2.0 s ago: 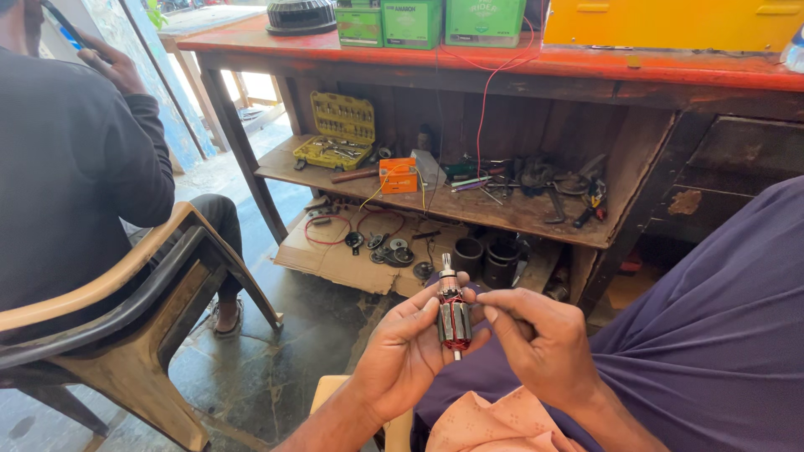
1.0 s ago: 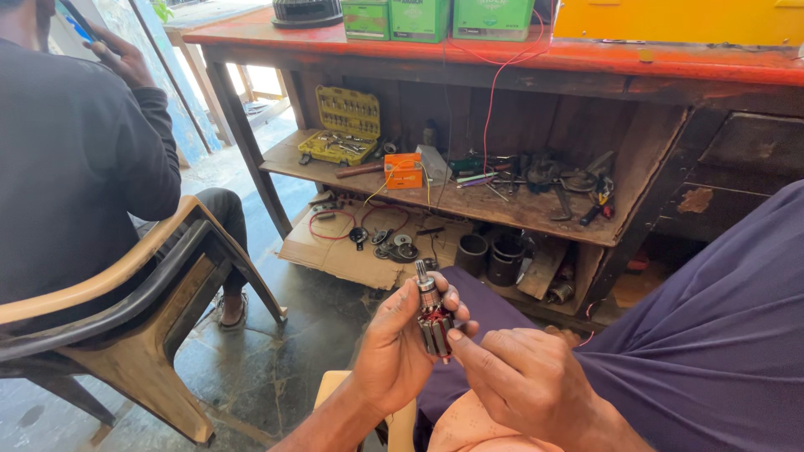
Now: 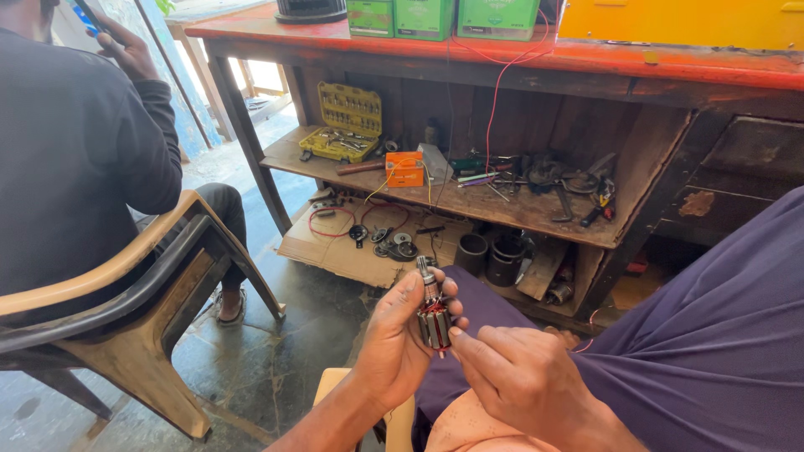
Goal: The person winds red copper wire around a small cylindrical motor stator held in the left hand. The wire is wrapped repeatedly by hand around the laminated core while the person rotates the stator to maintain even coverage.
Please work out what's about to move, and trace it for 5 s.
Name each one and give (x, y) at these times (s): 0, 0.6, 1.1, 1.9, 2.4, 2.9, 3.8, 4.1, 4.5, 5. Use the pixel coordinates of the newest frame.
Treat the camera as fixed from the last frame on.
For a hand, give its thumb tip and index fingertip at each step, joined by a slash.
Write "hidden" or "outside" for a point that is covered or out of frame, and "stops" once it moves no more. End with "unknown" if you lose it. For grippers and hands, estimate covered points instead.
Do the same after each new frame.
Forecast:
small motor armature with red windings: (433, 320) (430, 316) (439, 317) (433, 331) (440, 341) (458, 323) (470, 324) (466, 327) (467, 313) (470, 310)
thin red copper wire: (451, 335) (453, 332) (459, 334) (443, 361) (443, 351) (464, 330) (482, 310) (479, 313) (487, 305) (489, 303)
left hand: (413, 276)/(437, 275) (432, 324)/(432, 285) (423, 284)/(446, 274) (435, 281)/(439, 294) (441, 282)/(451, 307) (462, 317)/(476, 317) (469, 362)/(482, 283) (467, 368)/(482, 292) (466, 338)/(478, 288) (462, 323)/(476, 274)
right hand: (463, 357)/(458, 337) (463, 352)/(460, 336) (464, 351)/(469, 338) (454, 381)/(455, 366) (453, 360)/(451, 345) (465, 340)/(465, 325) (485, 316)/(493, 307) (484, 323)/(490, 311) (494, 314)/(495, 302) (496, 311)/(497, 298)

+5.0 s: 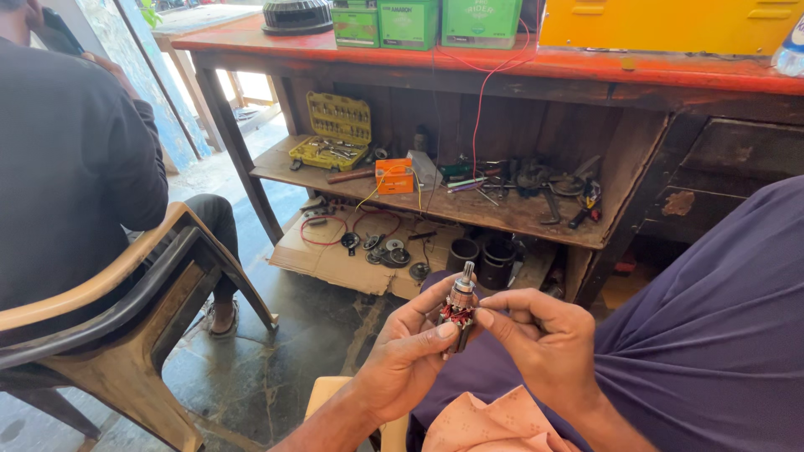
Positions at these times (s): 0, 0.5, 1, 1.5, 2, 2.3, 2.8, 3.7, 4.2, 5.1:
small motor armature with red windings: (459, 314) (453, 313) (438, 318) (425, 312) (424, 309) (425, 313) (434, 327) (445, 326) (447, 338) (439, 333)
thin red copper wire: (477, 306) (473, 308) (457, 315) (445, 339) (443, 350) (442, 352) (440, 358) (456, 331) (461, 328) (460, 320)
left hand: (450, 328)/(464, 278) (442, 323)/(455, 275) (422, 305)/(447, 272) (401, 282)/(429, 273) (399, 284)/(430, 272) (410, 285)/(426, 276) (430, 296)/(436, 294) (447, 306)/(449, 299) (452, 307)/(458, 310) (420, 292)/(454, 296)
right hand: (485, 314)/(485, 302) (481, 316)/(483, 301) (470, 333)/(460, 315) (454, 353)/(455, 340) (450, 364)/(449, 350) (450, 364)/(448, 350) (448, 370)/(449, 354) (460, 339)/(464, 329) (464, 334)/(466, 325) (474, 327)/(468, 316)

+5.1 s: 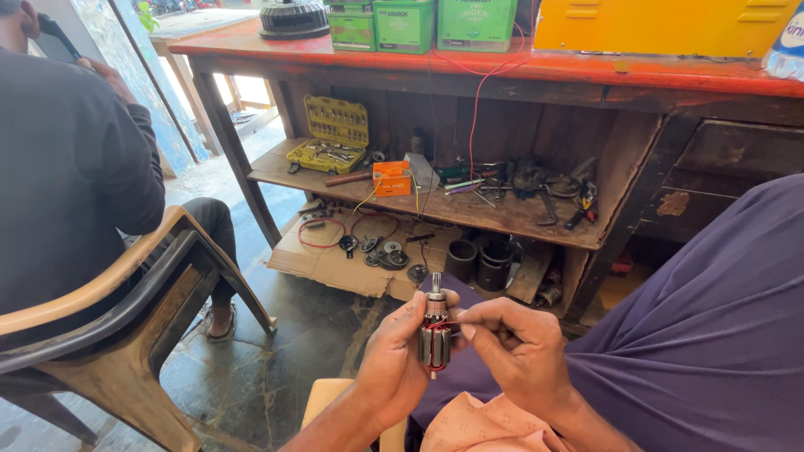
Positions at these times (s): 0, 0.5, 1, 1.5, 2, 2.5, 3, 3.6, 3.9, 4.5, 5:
small motor armature with red windings: (435, 335) (433, 333) (418, 323) (409, 317) (411, 322) (419, 330) (428, 337) (443, 335) (448, 323) (438, 318) (432, 335)
thin red copper wire: (456, 323) (452, 322) (445, 325) (436, 336) (433, 352) (424, 363) (436, 343) (448, 327) (457, 320) (450, 326) (449, 327)
left hand: (416, 295)/(450, 298) (408, 290)/(443, 296) (388, 284)/(420, 283) (377, 280)/(405, 275) (391, 282)/(408, 280) (419, 294)/(420, 300) (423, 291)/(429, 303) (438, 302)/(451, 298) (454, 335)/(466, 295) (428, 324)/(448, 291) (417, 314)/(448, 315)
right hand: (470, 329)/(464, 318) (469, 329)/(458, 320) (458, 337)/(448, 326) (448, 346)/(438, 338) (445, 363)/(436, 351) (433, 379)/(432, 366) (445, 352)/(447, 338) (454, 334)/(458, 323) (464, 330)/(466, 316) (458, 334)/(461, 322) (456, 335)/(456, 324)

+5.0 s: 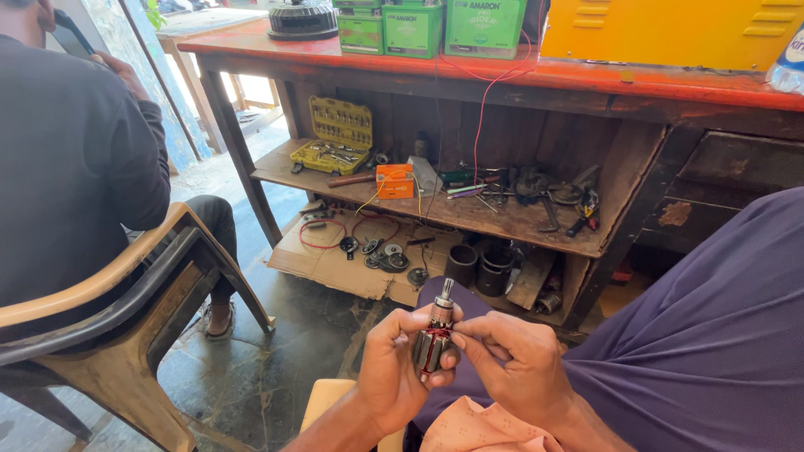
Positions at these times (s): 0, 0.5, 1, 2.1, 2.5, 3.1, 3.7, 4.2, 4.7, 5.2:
small motor armature with red windings: (436, 338) (433, 335) (421, 328) (436, 333) (440, 340) (446, 325) (457, 331) (454, 328) (458, 322) (457, 316)
thin red copper wire: (454, 330) (446, 326) (439, 344) (444, 341) (450, 337) (456, 329) (467, 321) (471, 316) (473, 317) (478, 309)
left hand: (421, 317)/(452, 318) (426, 304)/(453, 304) (413, 295)/(432, 294) (437, 312)/(431, 288) (443, 310)/(459, 300) (467, 353)/(468, 306) (462, 377)/(442, 269) (475, 364)/(465, 286) (474, 359)/(474, 292) (456, 339)/(461, 280)
right hand: (460, 338)/(460, 327) (471, 349)/(451, 324) (452, 362)/(446, 346) (464, 353)/(451, 340) (453, 346)/(457, 333) (463, 338)/(467, 328) (470, 332)/(474, 316) (475, 325)/(481, 312) (475, 327)/(483, 314) (481, 318)/(483, 313)

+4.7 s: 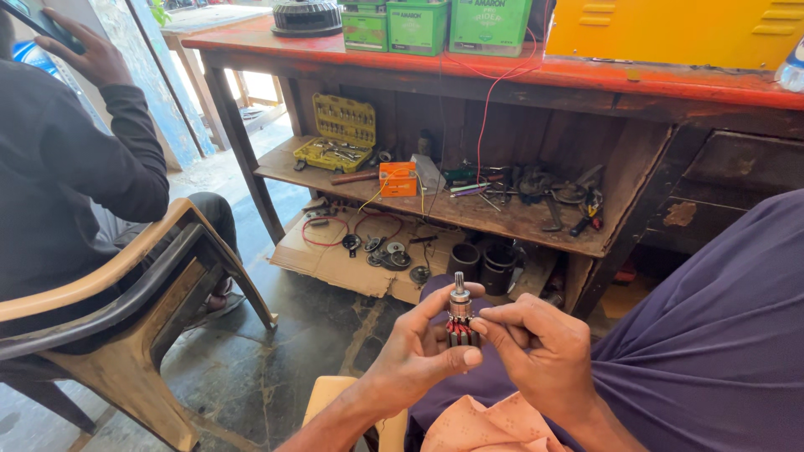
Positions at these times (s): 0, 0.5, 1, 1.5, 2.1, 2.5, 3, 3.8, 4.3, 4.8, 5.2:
small motor armature with red windings: (461, 321) (461, 315) (457, 316) (446, 307) (436, 300) (439, 305) (440, 314) (455, 322) (458, 322) (459, 318) (465, 314)
thin red copper wire: (476, 316) (481, 309) (479, 306) (465, 313) (454, 338) (451, 348) (454, 334) (467, 315) (473, 315) (478, 311) (485, 304)
left hand: (477, 359)/(477, 291) (460, 338)/(465, 279) (443, 327)/(455, 273) (428, 303)/(440, 269) (423, 293)/(438, 271) (431, 300)/(440, 282) (451, 308)/(452, 292) (465, 321)/(471, 301) (484, 359)/(479, 292) (466, 342)/(469, 280) (460, 332)/(471, 280)
right hand: (478, 327)/(487, 314) (484, 318)/(487, 313) (486, 315)/(485, 303) (473, 329)/(473, 313) (460, 350)/(461, 341) (459, 359)/(459, 349) (477, 353)/(461, 335) (475, 326)/(476, 313) (477, 324)/(483, 312) (481, 319)/(482, 312) (489, 314)/(489, 303)

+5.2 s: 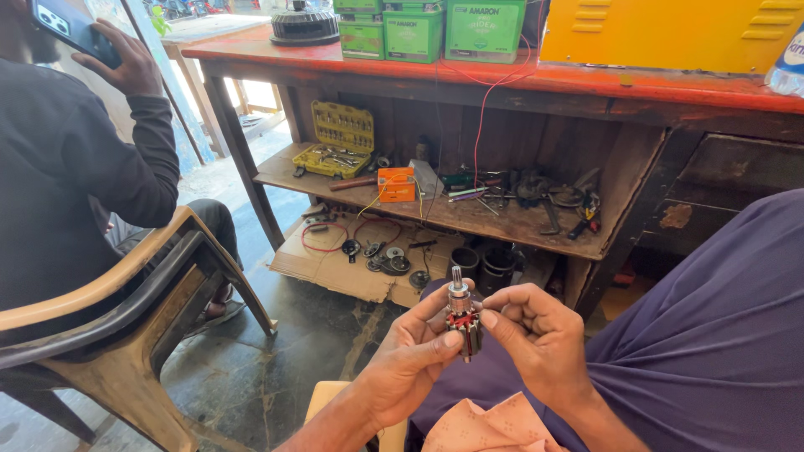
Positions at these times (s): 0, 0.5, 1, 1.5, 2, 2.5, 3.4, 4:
small motor armature with red windings: (462, 318) (455, 316) (437, 307) (432, 310) (440, 318) (451, 326) (451, 323) (457, 321)
thin red copper wire: (482, 308) (472, 314) (461, 331) (453, 345) (450, 345) (464, 330) stops
left hand: (458, 335)/(468, 284) (439, 319)/(455, 278) (425, 300)/(435, 277) (428, 302)/(427, 287) (453, 314)/(437, 300) (457, 315)/(459, 313) (467, 335)/(451, 298) (477, 354)/(461, 295)
right hand: (486, 317)/(487, 306) (484, 328)/(480, 310) (470, 346)/(466, 331) (462, 359)/(460, 348) (461, 361)/(460, 347) (467, 337)/(467, 326) (468, 336)/(469, 324) (474, 336)/(474, 321)

